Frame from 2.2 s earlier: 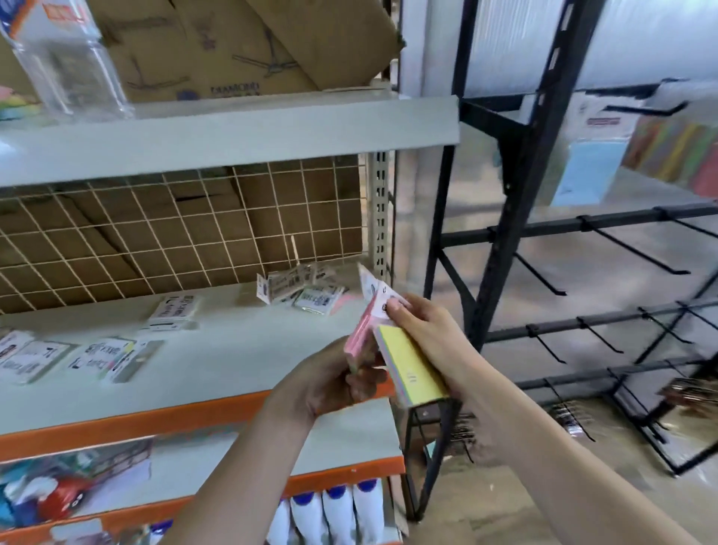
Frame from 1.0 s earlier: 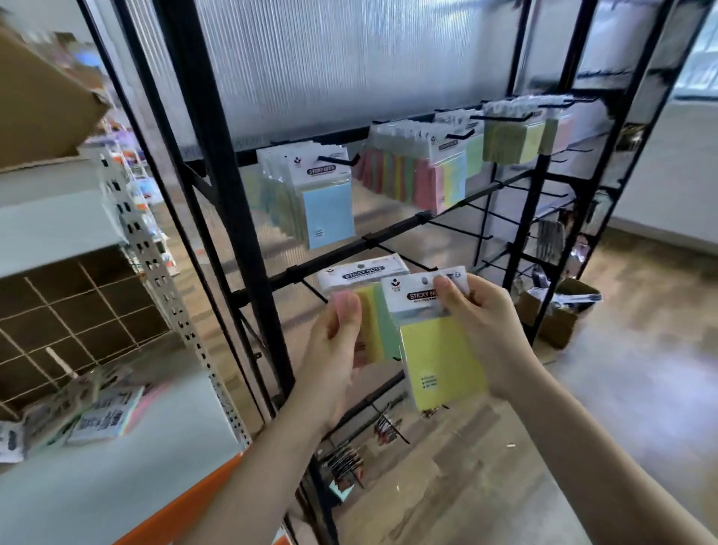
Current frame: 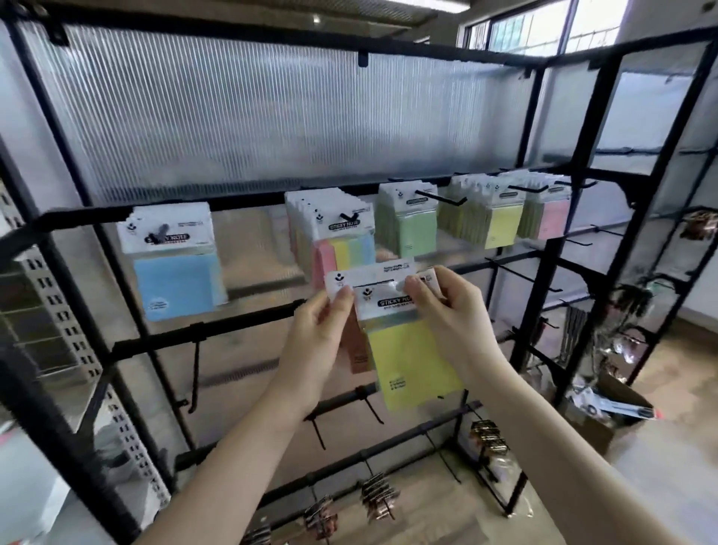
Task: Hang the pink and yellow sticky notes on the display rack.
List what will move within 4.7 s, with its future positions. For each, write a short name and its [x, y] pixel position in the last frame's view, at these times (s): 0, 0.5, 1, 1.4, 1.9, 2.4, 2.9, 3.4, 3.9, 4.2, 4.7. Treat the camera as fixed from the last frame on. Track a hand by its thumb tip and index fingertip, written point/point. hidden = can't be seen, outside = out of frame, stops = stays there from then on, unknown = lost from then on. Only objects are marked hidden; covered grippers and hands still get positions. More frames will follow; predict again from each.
pink-yellow-green-blue striped sticky note pack: [357, 320] [343, 271] [340, 258] [339, 253] [348, 259] stops
yellow sticky note pack: [408, 346] [384, 272] [378, 264] [375, 268] [420, 269] [543, 253] [585, 223] [557, 210] [522, 212] [516, 212] [521, 215]
left hand: [357, 283]/[370, 293] [340, 217]/[326, 256] [335, 217]/[327, 246] [326, 226]/[309, 210] [335, 215]/[336, 202] [523, 226]/[490, 215] [556, 191]/[551, 194] [537, 183]/[536, 186] [496, 202]/[479, 191] [493, 204]/[474, 204] [479, 257]/[469, 253]
right hand: [405, 277]/[402, 294] [386, 221]/[389, 246] [374, 216]/[380, 241] [369, 219]/[384, 238] [415, 228]/[431, 247] [526, 215]/[532, 239] [563, 191]/[577, 203] [540, 184]/[552, 200] [512, 205]/[523, 185] [507, 204]/[512, 198] [504, 264]/[502, 275]

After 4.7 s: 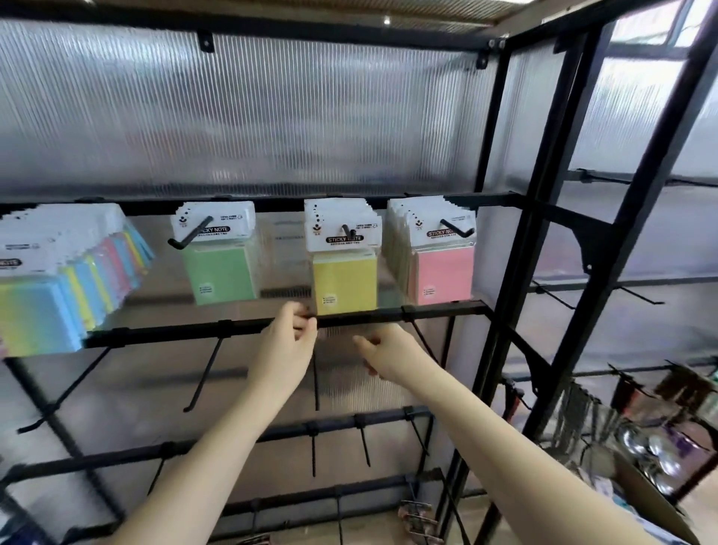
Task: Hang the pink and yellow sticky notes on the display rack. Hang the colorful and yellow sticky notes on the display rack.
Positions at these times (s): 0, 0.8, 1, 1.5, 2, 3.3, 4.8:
left hand: [312, 318]/[308, 309] outside outside outside outside outside outside
right hand: [353, 333]/[360, 347] [57, 443]/[75, 451] outside outside outside outside outside

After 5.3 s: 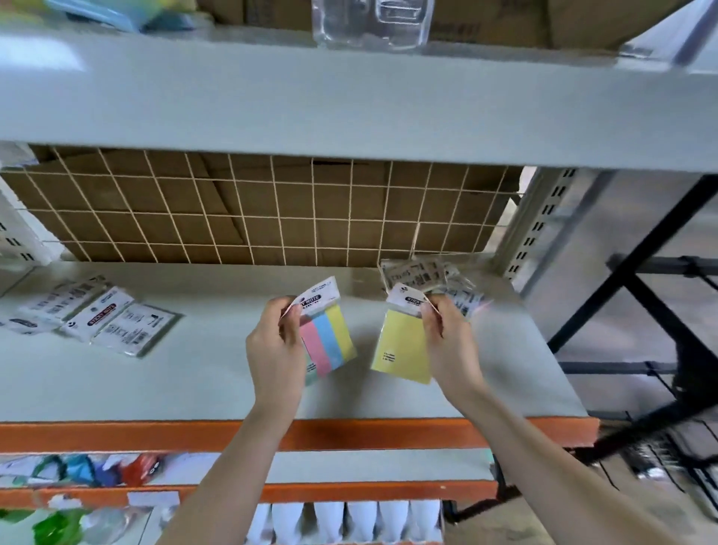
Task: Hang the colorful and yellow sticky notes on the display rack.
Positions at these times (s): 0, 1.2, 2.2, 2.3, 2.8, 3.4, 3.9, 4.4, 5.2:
green-pink-blue-yellow striped sticky note pack: [323, 334] outside outside outside outside outside outside outside outside
yellow sticky note pack: [404, 337] outside outside outside outside outside outside outside outside
left hand: [288, 306]/[298, 304] outside outside outside outside outside outside outside outside
right hand: [425, 304]/[419, 319] outside outside outside outside outside outside outside outside

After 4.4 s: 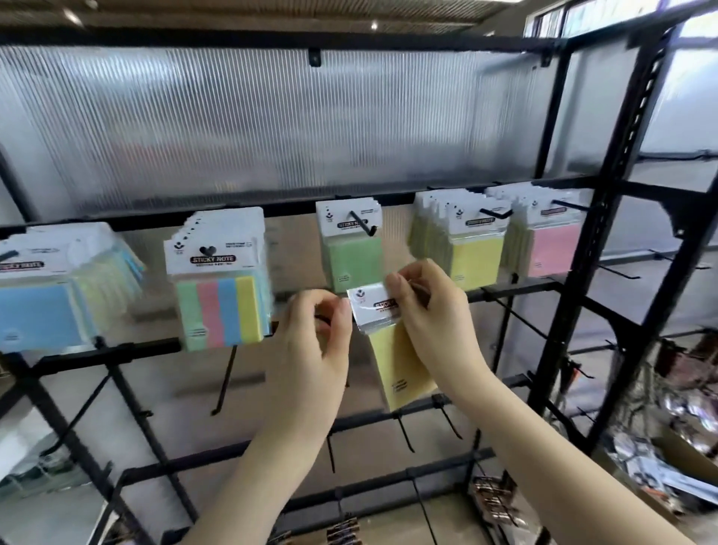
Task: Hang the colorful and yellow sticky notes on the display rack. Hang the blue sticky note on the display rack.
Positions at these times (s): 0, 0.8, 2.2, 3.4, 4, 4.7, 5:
yellow sticky note pack: [395, 348] [495, 272] [478, 243] [485, 246] hidden hidden hidden
left hand: [345, 298]/[341, 306] [474, 232]/[462, 260] [452, 236]/[441, 239] [298, 380]/[296, 389] outside outside outside
right hand: [388, 274]/[393, 288] [509, 228]/[517, 251] [481, 235]/[495, 228] [360, 345]/[370, 353] outside outside outside

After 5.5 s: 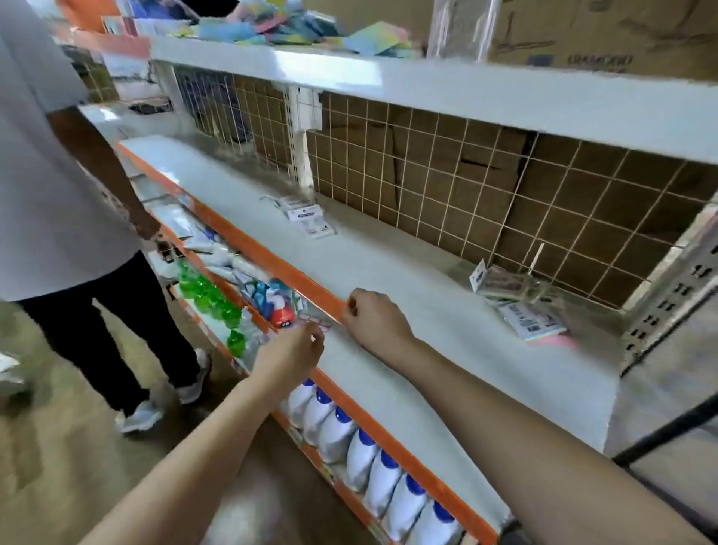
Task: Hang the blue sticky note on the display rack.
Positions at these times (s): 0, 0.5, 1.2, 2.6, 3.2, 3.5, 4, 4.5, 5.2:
blue sticky note pack: [292, 205] [292, 205] [292, 205] [283, 199] [275, 200] [292, 198] [336, 259] [438, 413] outside
blue sticky note pack: [314, 224] [314, 224] [307, 220] [318, 235] [312, 218] [323, 223] [366, 287] [476, 492] hidden
left hand: [315, 333]/[318, 334] [256, 286]/[263, 295] [257, 225]/[272, 218] [267, 203]/[267, 200] [268, 184]/[273, 185] [289, 171]/[293, 171] [347, 224]/[346, 231] [481, 369]/[470, 378] unknown
right hand: [348, 305]/[353, 311] [287, 268]/[293, 274] [297, 227]/[311, 223] [287, 230]/[311, 227] [313, 199]/[315, 206] [333, 198]/[327, 195] [384, 258]/[374, 256] [551, 489]/[504, 455] unknown

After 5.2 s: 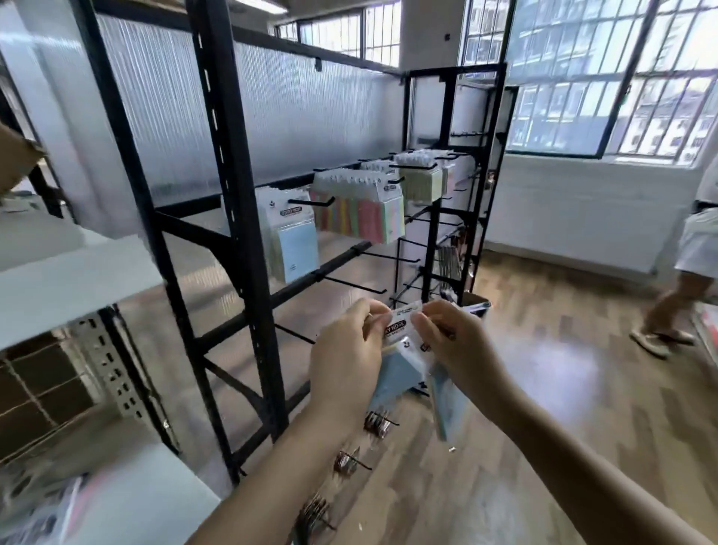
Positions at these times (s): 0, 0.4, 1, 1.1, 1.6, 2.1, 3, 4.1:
blue sticky note pack: [393, 362] [380, 282] [344, 230] [342, 231] [308, 236] [294, 235] [328, 197] hidden
blue sticky note pack: [442, 388] [411, 304] [376, 249] [374, 250] [348, 258] [338, 266] [355, 245] [312, 238]
left hand: [388, 312]/[392, 317] [375, 235]/[376, 237] [327, 190]/[329, 191] [325, 191]/[328, 190] [291, 212]/[269, 201] [272, 213]/[250, 215] [343, 212]/[344, 216] [299, 222]/[265, 216]
right hand: [408, 316]/[412, 328] [378, 246]/[398, 256] [336, 193]/[363, 207] [331, 195]/[360, 206] [306, 207]/[319, 203] [298, 206]/[308, 219] [340, 208]/[350, 206] [313, 217]/[315, 200]

